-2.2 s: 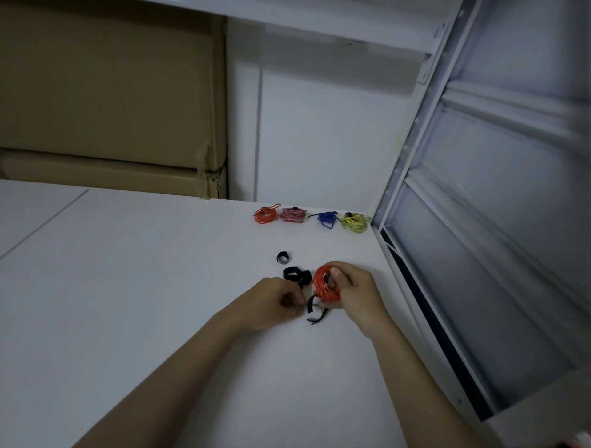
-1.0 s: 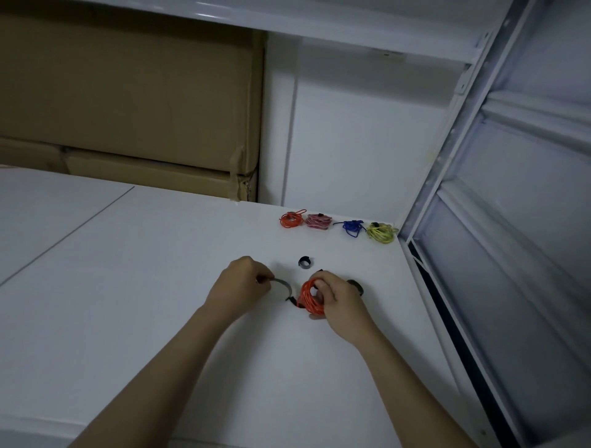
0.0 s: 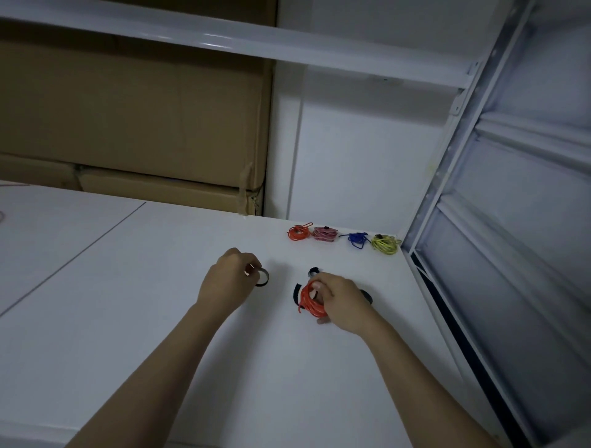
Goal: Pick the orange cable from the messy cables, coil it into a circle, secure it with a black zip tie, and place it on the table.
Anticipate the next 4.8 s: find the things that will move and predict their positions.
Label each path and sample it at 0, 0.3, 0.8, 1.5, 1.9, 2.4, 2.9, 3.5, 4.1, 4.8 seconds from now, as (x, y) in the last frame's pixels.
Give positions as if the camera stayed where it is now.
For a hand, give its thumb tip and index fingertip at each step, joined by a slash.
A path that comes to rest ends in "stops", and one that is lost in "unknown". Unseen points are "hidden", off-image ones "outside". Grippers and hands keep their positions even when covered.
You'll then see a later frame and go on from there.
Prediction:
orange coiled cable: (312, 300) (314, 279) (288, 260) (297, 246) (294, 250) (281, 255) (247, 233) (243, 226) (256, 216) (266, 209)
black strap tie: (261, 276) (267, 268) (271, 256) (280, 235) (280, 227) (279, 239) (246, 214) (244, 206) (255, 198) (269, 186)
left hand: (251, 267)/(257, 265) (262, 259)/(266, 260) (275, 248)/(278, 250) (282, 232)/(279, 237) (277, 227)/(279, 238) (273, 244)/(281, 233) (247, 225)/(258, 217) (247, 218)/(257, 209) (253, 211)/(264, 202) (263, 204)/(270, 200)
right hand: (317, 282)/(306, 285) (324, 263)/(310, 269) (297, 248)/(283, 249) (302, 238)/(288, 236) (298, 244)/(283, 238) (284, 247)/(274, 232) (256, 234)/(256, 219) (261, 226)/(255, 227) (276, 214)/(265, 212) (272, 195)/(267, 192)

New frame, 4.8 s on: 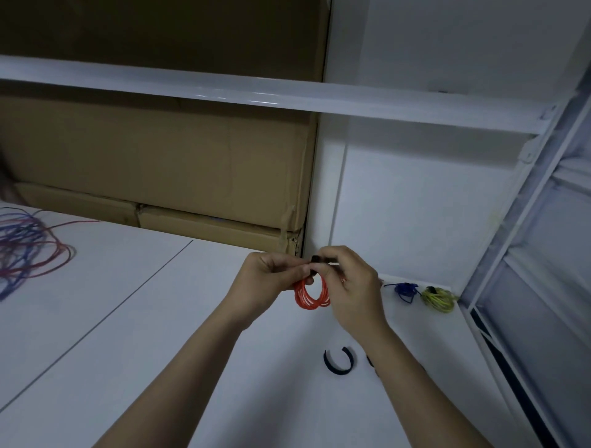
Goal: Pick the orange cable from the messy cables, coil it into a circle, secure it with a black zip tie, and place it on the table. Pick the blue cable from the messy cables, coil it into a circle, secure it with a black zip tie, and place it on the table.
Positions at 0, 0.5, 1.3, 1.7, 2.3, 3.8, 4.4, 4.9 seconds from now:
orange coiled cable: (312, 291) (305, 302) (304, 287) (320, 295) (347, 275) (447, 320) hidden hidden
black strap tie: (316, 264) (303, 271) (312, 267) (322, 275) (345, 262) (445, 311) hidden hidden
left hand: (306, 268)/(314, 264) (299, 280)/(304, 273) (308, 264)/(303, 252) (318, 277)/(320, 272) (342, 266)/(342, 270) (310, 291)/(304, 276) outside outside
right hand: (317, 260)/(312, 257) (301, 261)/(307, 265) (316, 270)/(305, 263) (325, 281)/(319, 272) (353, 272)/(349, 263) (357, 281)/(359, 269) (39, 260)/(41, 234) outside

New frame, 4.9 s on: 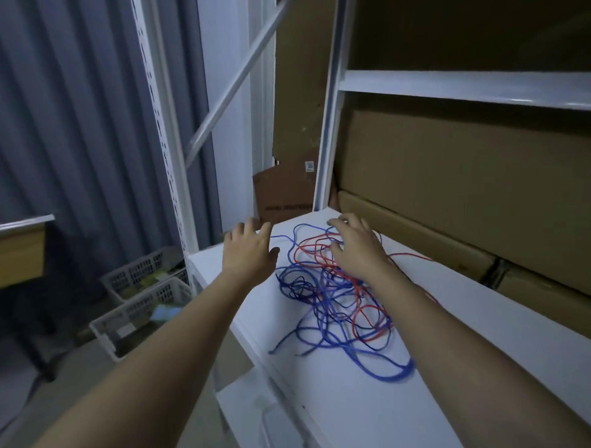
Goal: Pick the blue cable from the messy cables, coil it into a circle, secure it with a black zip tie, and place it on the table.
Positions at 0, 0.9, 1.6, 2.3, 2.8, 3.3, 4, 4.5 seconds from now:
long blue cable: (337, 305) (337, 305) (337, 305) (330, 274) (360, 281) (336, 287) (372, 159) (384, 149)
left hand: (278, 245)/(269, 223) (288, 247)/(295, 242) (275, 314)/(281, 322) (298, 292)/(309, 283) (315, 248)/(320, 253) (312, 178)/(315, 141) (310, 97)/(311, 116) (312, 72)/(324, 81)
right hand: (335, 239)/(330, 218) (310, 238)/(310, 233) (300, 347)/(304, 343) (337, 276)/(331, 280) (396, 145)/(380, 143) (320, 174)/(325, 164) (350, 73)/(332, 81) (354, 70)/(340, 82)

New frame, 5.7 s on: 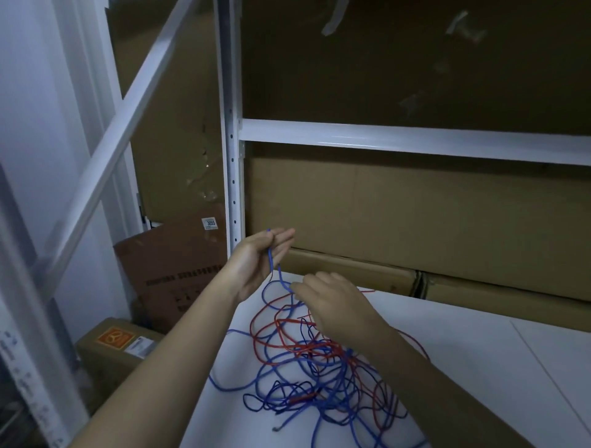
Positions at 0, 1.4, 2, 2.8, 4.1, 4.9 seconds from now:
long blue cable: (282, 282) (284, 267) (295, 280) (301, 215) (265, 227) (273, 239)
left hand: (272, 237)/(288, 231) (288, 248)/(298, 249) (292, 266)/(296, 288) (266, 200)/(279, 217) (267, 210)/(278, 205) (273, 219)/(295, 224)
right hand: (311, 299)/(294, 290) (286, 291)/(277, 294) (296, 272)/(303, 276) (320, 250)/(321, 267) (292, 267)/(295, 270) (299, 246)/(285, 242)

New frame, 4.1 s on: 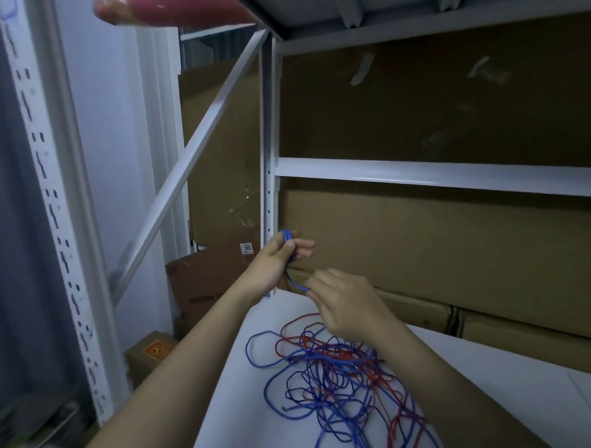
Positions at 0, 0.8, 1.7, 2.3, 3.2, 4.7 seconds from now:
long blue cable: (289, 254) (297, 265) (318, 273) (304, 233) (299, 226) (318, 274)
left hand: (292, 239)/(303, 234) (296, 247)/(315, 252) (315, 270)/(316, 292) (297, 220)/(311, 234) (289, 203)/(310, 215) (309, 254)/(338, 272)
right hand: (310, 290)/(314, 294) (321, 273)/(308, 268) (325, 270)/(328, 261) (352, 241)/(343, 251) (327, 249)/(318, 252) (328, 259)/(322, 253)

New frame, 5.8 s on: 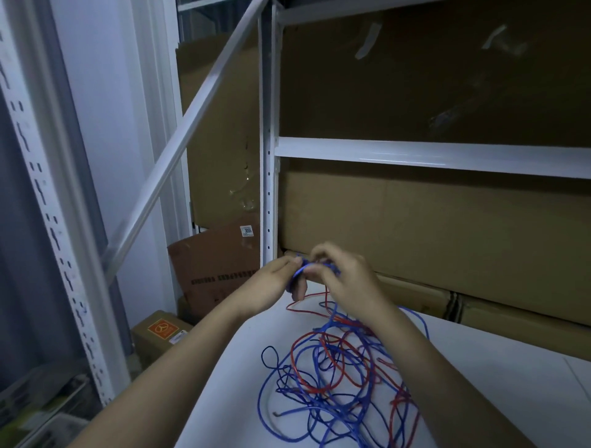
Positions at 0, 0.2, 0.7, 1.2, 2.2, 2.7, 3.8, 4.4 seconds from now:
long blue cable: (301, 272) (302, 267) (288, 195) (283, 188) (292, 247) (291, 245) (288, 114) (261, 117)
left hand: (301, 253)/(303, 287) (299, 247)/(309, 275) (276, 175)/(286, 193) (262, 158)/(275, 178) (293, 217)/(293, 259) (286, 219)/(288, 243) (277, 75)/(288, 108) (249, 83)/(258, 113)
right hand: (308, 262)/(307, 264) (309, 256)/(315, 260) (346, 186)/(335, 201) (320, 212)/(316, 220) (291, 235)/(304, 233) (313, 232)/(307, 233) (305, 172)/(313, 182) (332, 166)/(319, 171)

